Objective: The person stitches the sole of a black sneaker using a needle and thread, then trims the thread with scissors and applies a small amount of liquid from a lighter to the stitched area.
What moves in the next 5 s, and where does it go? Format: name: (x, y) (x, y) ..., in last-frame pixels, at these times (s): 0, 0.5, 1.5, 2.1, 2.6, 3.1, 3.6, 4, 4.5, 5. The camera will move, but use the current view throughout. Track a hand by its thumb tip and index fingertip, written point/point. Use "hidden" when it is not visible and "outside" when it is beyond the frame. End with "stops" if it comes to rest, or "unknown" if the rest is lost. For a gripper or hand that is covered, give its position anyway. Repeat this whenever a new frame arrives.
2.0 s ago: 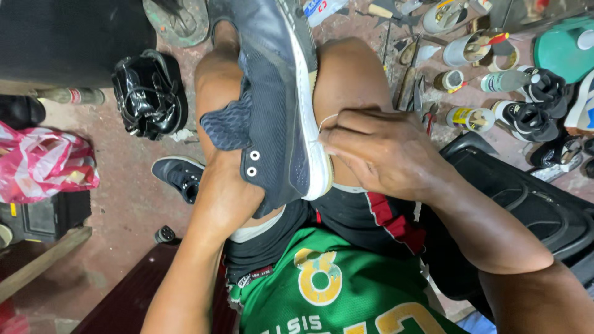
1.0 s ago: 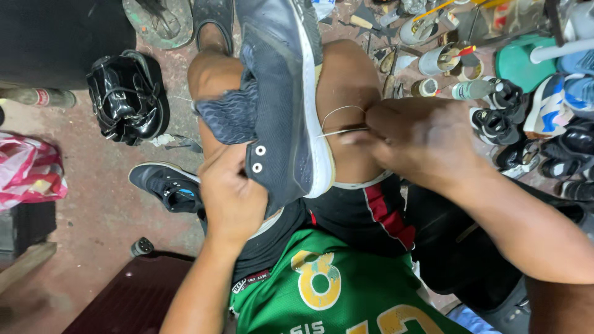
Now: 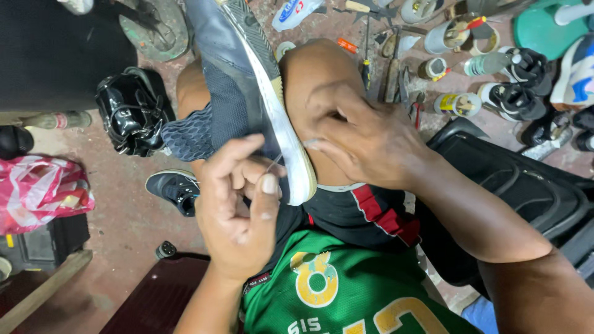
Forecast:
black sneaker with white sole: (243, 97) (240, 98) (231, 95) (243, 106) (241, 111) (247, 110) (249, 109) (248, 108) (244, 106) (251, 107)
stitching awl with wooden handle: (331, 154) (322, 169) (318, 165) (317, 149) (320, 156) (334, 155) (347, 155) (345, 153) (341, 151) (338, 148)
white stitching thread: (274, 163) (291, 182) (299, 104) (306, 84) (284, 81) (187, 166) (310, 151) (185, 172) (178, 167) (250, 143)
left hand: (272, 173)/(258, 138) (316, 178)/(285, 102) (278, 182)/(254, 148) (208, 188)/(190, 217) (220, 201)/(225, 188) (248, 176)/(241, 181) (247, 182)/(240, 176) (255, 171)/(259, 156) (261, 172)/(265, 159) (218, 196)/(227, 185)
right hand: (312, 145)/(318, 127) (299, 176)/(301, 161) (324, 156)/(316, 134) (275, 182)/(286, 118) (286, 187)/(292, 109) (296, 148)/(298, 132) (329, 160)/(330, 145) (309, 132)/(313, 157) (286, 132)/(292, 144) (335, 114)/(335, 134)

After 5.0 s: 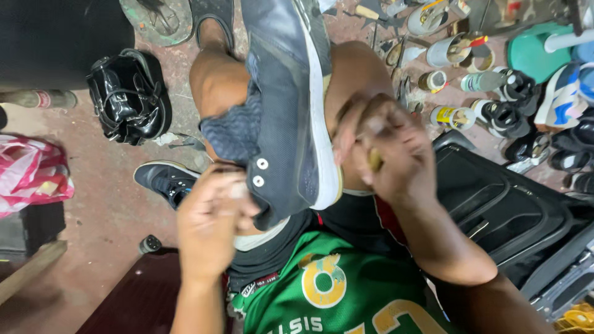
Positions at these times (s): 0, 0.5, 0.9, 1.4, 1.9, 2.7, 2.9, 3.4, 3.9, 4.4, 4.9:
black sneaker with white sole: (283, 107) (281, 98) (280, 97) (269, 107) (274, 106) (273, 99) (271, 99) (287, 102) (290, 106) (278, 105) (281, 104)
stitching awl with wooden handle: (374, 156) (457, 133) (389, 173) (368, 180) (351, 172) (354, 159) (355, 156) (357, 149) hidden hidden hidden
white stitching thread: (285, 145) (365, 124) (365, 124) (365, 124) (365, 124) (365, 124) (365, 124) (249, 188) (239, 205) (318, 143) (326, 143)
left hand: (236, 196)/(245, 185) (180, 215)/(168, 189) (304, 173)/(301, 154) (293, 184)/(288, 163) (299, 185)/(295, 162) (294, 173)/(289, 161) (292, 173)/(288, 164) (245, 203)/(230, 164) (211, 218)/(216, 225) (257, 169)/(272, 162) (277, 170)/(277, 156)
right hand: (376, 122)/(372, 141) (494, 112)/(465, 105) (362, 164)/(347, 150) (346, 168)/(330, 150) (351, 168)/(330, 145) (329, 160)/(321, 143) (329, 162)/(321, 141) (337, 149)/(335, 139) (345, 141)/(334, 136) (330, 152)/(331, 145) (352, 164)/(330, 144)

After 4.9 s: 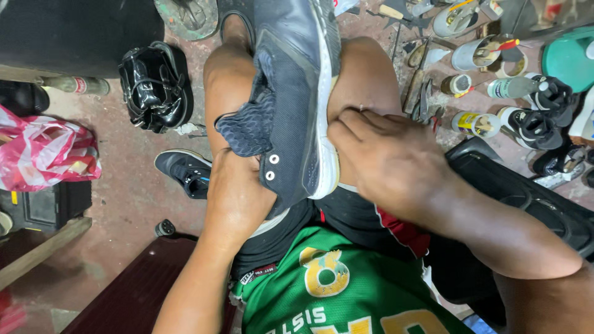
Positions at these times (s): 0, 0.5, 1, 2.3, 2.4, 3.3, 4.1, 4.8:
black sneaker with white sole: (292, 97) (293, 97) (300, 89) (291, 86) (288, 86) stops
stitching awl with wooden handle: hidden hidden (380, 139) (398, 149) (385, 142) hidden (373, 123) (365, 165)
white stitching thread: (334, 137) (341, 137) (348, 138) (348, 168) (346, 168) (342, 165) stops
left hand: (284, 161)/(286, 148) (288, 159)/(290, 155) (315, 185)/(319, 170) (348, 171)/(336, 104) (344, 172)/(323, 104) (341, 170)/(303, 105) (340, 174)/(302, 107) (343, 170)/(306, 102)
right hand: (357, 159)/(336, 138) (336, 151)/(372, 137) (369, 153)/(406, 146) (353, 153)/(354, 140) (341, 151)/(332, 130) (391, 125)/(392, 108) (348, 128)/(344, 122) (375, 162)/(367, 137)

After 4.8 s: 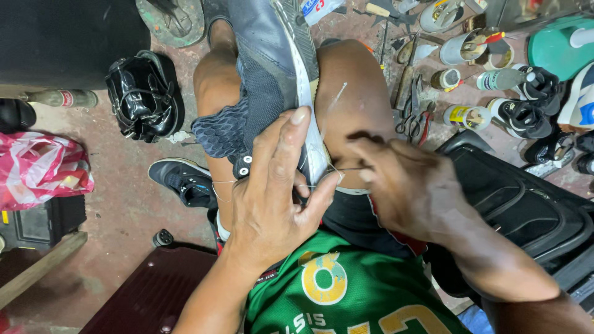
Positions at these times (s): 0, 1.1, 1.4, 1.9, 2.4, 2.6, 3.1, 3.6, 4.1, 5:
black sneaker with white sole: (272, 93) (275, 98) (274, 104) (280, 101) (282, 103) (282, 104) (271, 97) (279, 100) (270, 101) (271, 104)
stitching awl with wooden handle: (357, 168) (340, 152) (344, 161) (325, 131) (374, 132) (378, 132) (387, 134) (396, 136) (371, 166) (365, 169)
white stitching thread: (331, 167) (208, 184) (243, 157) (322, 95) (339, 140) (341, 137) (346, 131) (350, 124) (344, 115) (344, 115)
left hand: (335, 176)/(294, 112) (153, 187)/(147, 221) (255, 188)/(256, 167) (275, 168)/(277, 171) (266, 182)/(270, 165) (272, 179)/(285, 158) (285, 168)/(284, 147) (292, 195)/(291, 151) (284, 175)/(282, 148) (287, 177)/(288, 155)
right hand: (367, 165)/(357, 141) (293, 193)/(312, 118) (302, 197)/(325, 101) (326, 144)/(329, 127) (355, 138)/(360, 141) (339, 135)/(344, 149) (304, 141)/(313, 146) (409, 117)/(390, 124) (344, 157)/(326, 140) (346, 157)/(323, 139)

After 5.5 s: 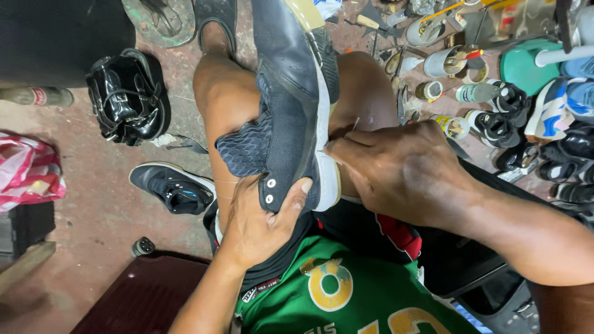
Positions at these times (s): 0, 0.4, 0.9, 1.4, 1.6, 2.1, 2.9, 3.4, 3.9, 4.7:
black sneaker with white sole: (292, 111) (285, 110) (323, 105) (297, 108) (311, 97) (303, 114) (286, 113) (302, 116) (301, 117) (319, 102)
stitching awl with wooden handle: (380, 167) (382, 155) (384, 140) (373, 139) (371, 143) (372, 151) hidden hidden (374, 131) (407, 169)
white stitching thread: (355, 123) (355, 123) (355, 123) (355, 123) (333, 141) (265, 195) (232, 182) (215, 176) (344, 142) (365, 161)
left hand: (306, 187)/(303, 186) (305, 183)/(298, 179) (144, 228)/(131, 216) (238, 117)/(196, 90) (260, 175)/(244, 172) (209, 203)/(227, 213) (288, 173)/(285, 146) (296, 174)/(293, 154) (259, 174)/(264, 161) (340, 172)/(346, 161)
right hand: (351, 162)/(336, 150) (327, 146)/(332, 144) (361, 141)/(357, 136) (351, 143)/(349, 141) (348, 145)/(345, 144) (344, 151)/(343, 140) (350, 160)/(340, 149) (336, 167)/(354, 152) (368, 138)/(403, 140) (366, 204)/(378, 135)

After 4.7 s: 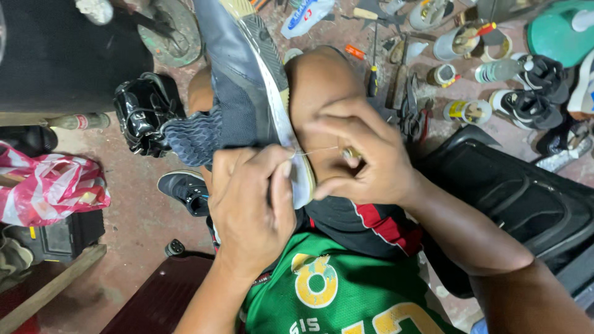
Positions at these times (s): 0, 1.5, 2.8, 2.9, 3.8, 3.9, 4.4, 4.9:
black sneaker with white sole: (249, 97) (242, 112) (254, 113) (254, 114) (258, 116) (258, 115) (253, 114) (252, 114)
stitching awl with wooden handle: (351, 155) (359, 97) (322, 159) (322, 159) (318, 156) (318, 155) (328, 163) (295, 140)
white stitching thread: (316, 150) (295, 176) (313, 142) (204, 177) (203, 196) (189, 203) (296, 149) (292, 110)
left hand: (284, 163)/(282, 150) (308, 185)/(263, 135) (202, 189)/(194, 223) (160, 195)/(169, 219) (145, 219)/(135, 247) (120, 216)/(118, 245) (238, 189)/(248, 172) (249, 174)/(255, 173)
right hand: (314, 192)/(317, 123) (335, 96)/(343, 87) (274, 190)/(292, 125) (278, 187)/(295, 125) (277, 186)/(293, 120) (276, 185)/(292, 121) (302, 192)/(317, 106) (298, 148)/(303, 140)

